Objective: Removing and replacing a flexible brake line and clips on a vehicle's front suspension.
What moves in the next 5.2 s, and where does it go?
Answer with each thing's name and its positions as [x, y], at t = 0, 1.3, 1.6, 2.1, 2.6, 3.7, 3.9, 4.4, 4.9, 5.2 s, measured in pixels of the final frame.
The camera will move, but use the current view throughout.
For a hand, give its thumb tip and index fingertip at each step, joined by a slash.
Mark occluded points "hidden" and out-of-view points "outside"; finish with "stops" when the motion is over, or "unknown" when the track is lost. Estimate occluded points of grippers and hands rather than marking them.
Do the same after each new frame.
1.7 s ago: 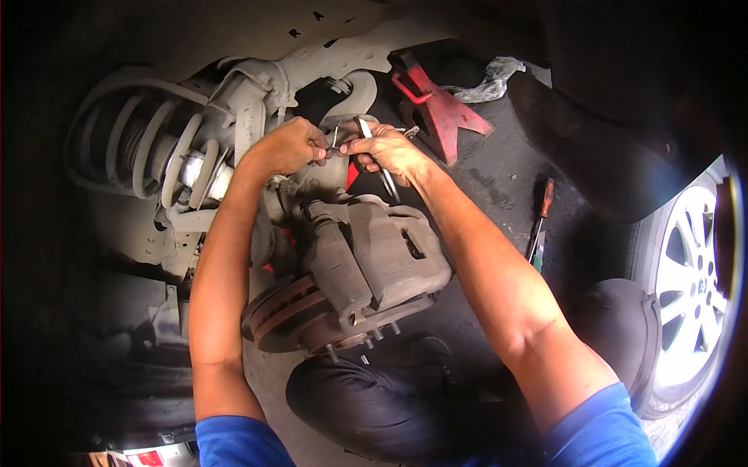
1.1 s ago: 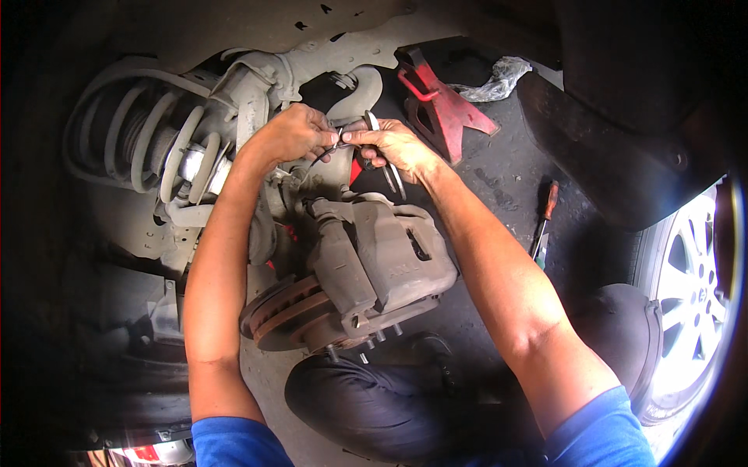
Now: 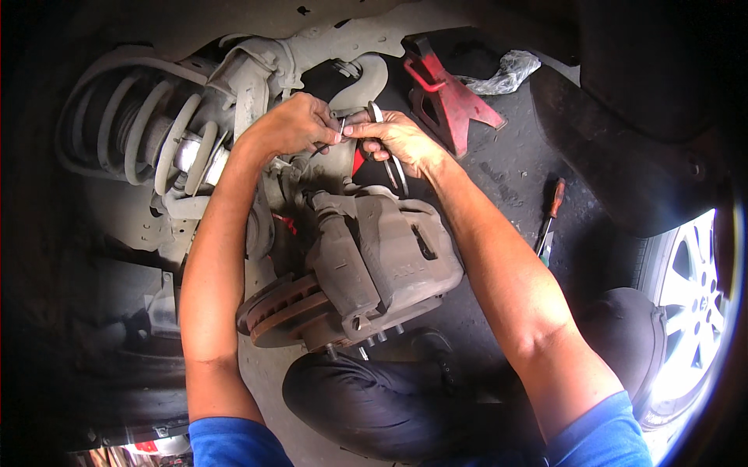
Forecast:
silver metal pliers: [385, 139] [386, 140] [386, 140] [382, 140] [385, 140] [424, 98] [415, 110] [370, 120] [371, 122] [369, 127]
left hand: [338, 140]/[333, 134] [339, 124]/[332, 128] [339, 125]/[332, 128] [341, 133]/[332, 137] [338, 132]/[335, 131] [334, 122]/[336, 130] [333, 120]/[333, 127] [331, 125]/[337, 126] [333, 137]/[331, 135] [329, 137]/[329, 130]
right hand: [345, 132]/[344, 130] [350, 126]/[347, 128] [349, 126]/[345, 128] [343, 121]/[343, 128] [347, 121]/[349, 123] [418, 44]/[404, 65] [392, 92]/[384, 97] [350, 123]/[346, 127] [351, 125]/[344, 128] [346, 128]/[344, 132]

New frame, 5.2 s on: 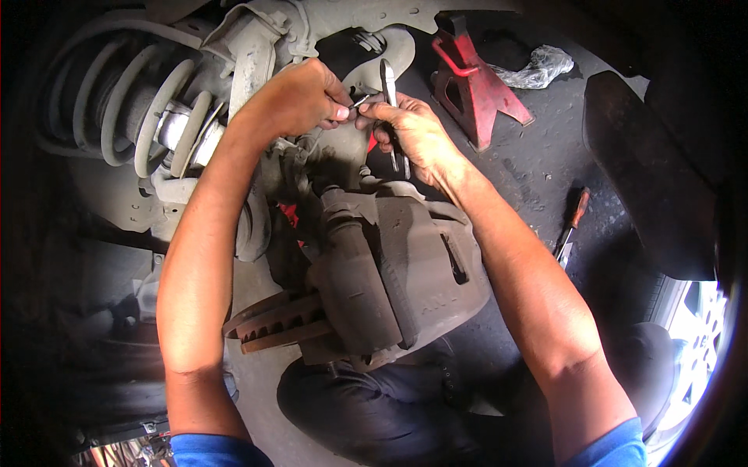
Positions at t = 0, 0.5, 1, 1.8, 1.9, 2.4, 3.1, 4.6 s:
silver metal pliers: [392, 107] [398, 105] [392, 110] [399, 112] [401, 115] [431, 99] [414, 108] [399, 131]
thin metal cotter pin clip: [358, 104] [362, 102] [355, 106] [360, 110] [359, 116] [366, 117] [367, 118] [361, 132]
left hand: [344, 115]/[344, 107] [359, 101]/[344, 109] [354, 94]/[342, 105] [349, 108]/[346, 113] [346, 115]/[344, 118] [348, 124]/[349, 122] [346, 128]/[347, 123] [348, 136]/[348, 132]
right hand: [365, 107]/[361, 110] [371, 111]/[361, 107] [361, 120]/[357, 118] [369, 124]/[368, 124] [373, 128]/[370, 126] [404, 98]/[402, 108] [388, 114]/[396, 124] [429, 155]/[433, 137]

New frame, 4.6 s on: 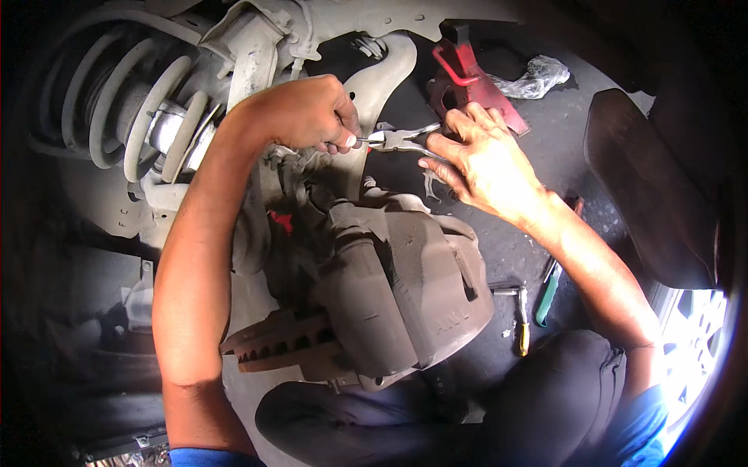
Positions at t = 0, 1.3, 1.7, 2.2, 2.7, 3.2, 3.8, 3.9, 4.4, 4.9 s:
right hand: [431, 166]/[435, 147] [422, 164]/[428, 150] [423, 160]/[430, 149] [421, 160]/[427, 147] [425, 158]/[432, 147] [426, 155]/[433, 142] [421, 155]/[427, 139] [421, 155]/[427, 139] [423, 152]/[429, 138] [422, 146]/[422, 118]

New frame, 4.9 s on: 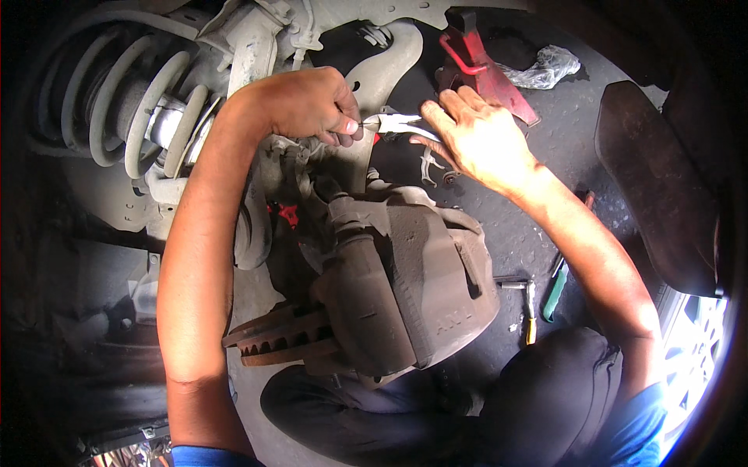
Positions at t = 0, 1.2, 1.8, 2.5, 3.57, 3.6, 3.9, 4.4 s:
right hand: [429, 136]/[428, 107] [426, 141]/[420, 107] [426, 142]/[417, 107] [412, 144]/[416, 111] [420, 135]/[422, 109] [421, 134]/[422, 109] [429, 128]/[426, 109] [417, 136]/[427, 113]

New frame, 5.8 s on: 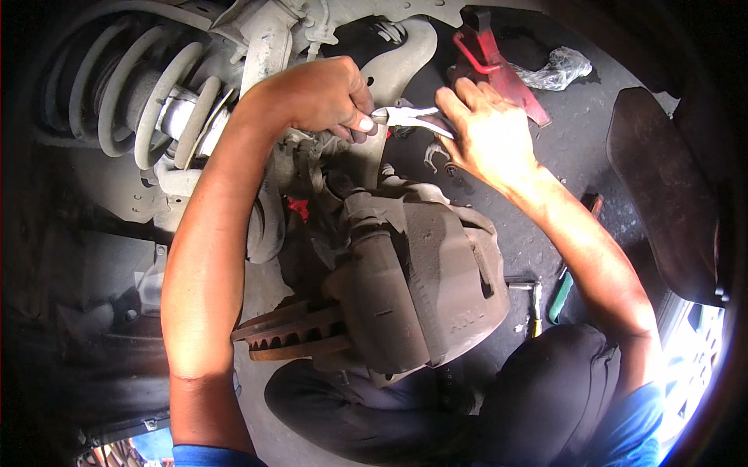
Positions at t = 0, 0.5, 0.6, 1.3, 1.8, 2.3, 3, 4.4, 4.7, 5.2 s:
silver metal pliers: [409, 118] [407, 118] [408, 118] [409, 120] [456, 87] [396, 95] [389, 91] [424, 129] [423, 127] [416, 125]
left hand: [365, 130]/[362, 121] [368, 132]/[360, 126] [368, 132]/[360, 127] [368, 132]/[363, 121] [364, 133]/[361, 123] [375, 124]/[368, 120] [366, 99]/[354, 96] [364, 129]/[367, 123] stops
right hand: [439, 131]/[444, 106] [428, 128]/[434, 94] [427, 127]/[433, 94] [442, 120]/[448, 110] [450, 107]/[451, 93] [384, 125]/[387, 126] [381, 118]/[391, 116] [454, 148]/[456, 121] [452, 151]/[447, 129] [441, 149]/[444, 134]

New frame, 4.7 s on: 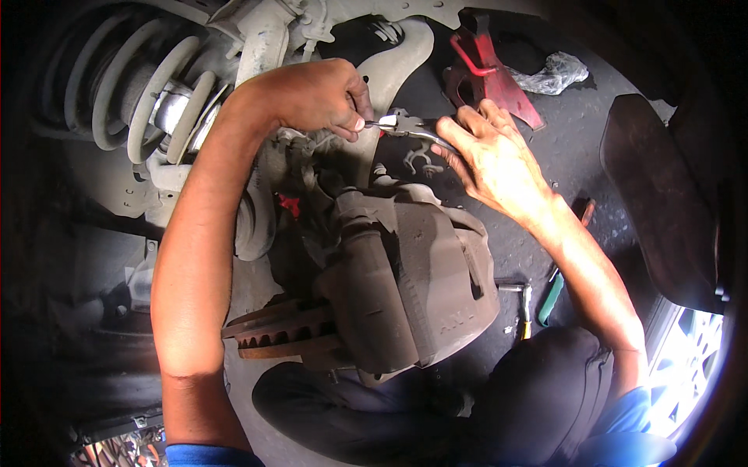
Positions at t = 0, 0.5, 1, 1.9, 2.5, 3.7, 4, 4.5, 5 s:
silver metal pliers: [416, 127] [409, 125] [409, 126] [409, 125] [412, 125] [408, 116] stops
thin metal cotter pin clip: [373, 124] [373, 124] [379, 125] [376, 126] [377, 124] [376, 112] [379, 104] [375, 110] [378, 98]
left hand: [357, 129]/[359, 120] [358, 129]/[358, 122] [367, 134]/[360, 125] [362, 131]/[358, 122] [364, 127]/[360, 121] [369, 118]/[362, 113] [368, 116]/[360, 113] [370, 119]/[362, 112] [366, 108]/[357, 105]

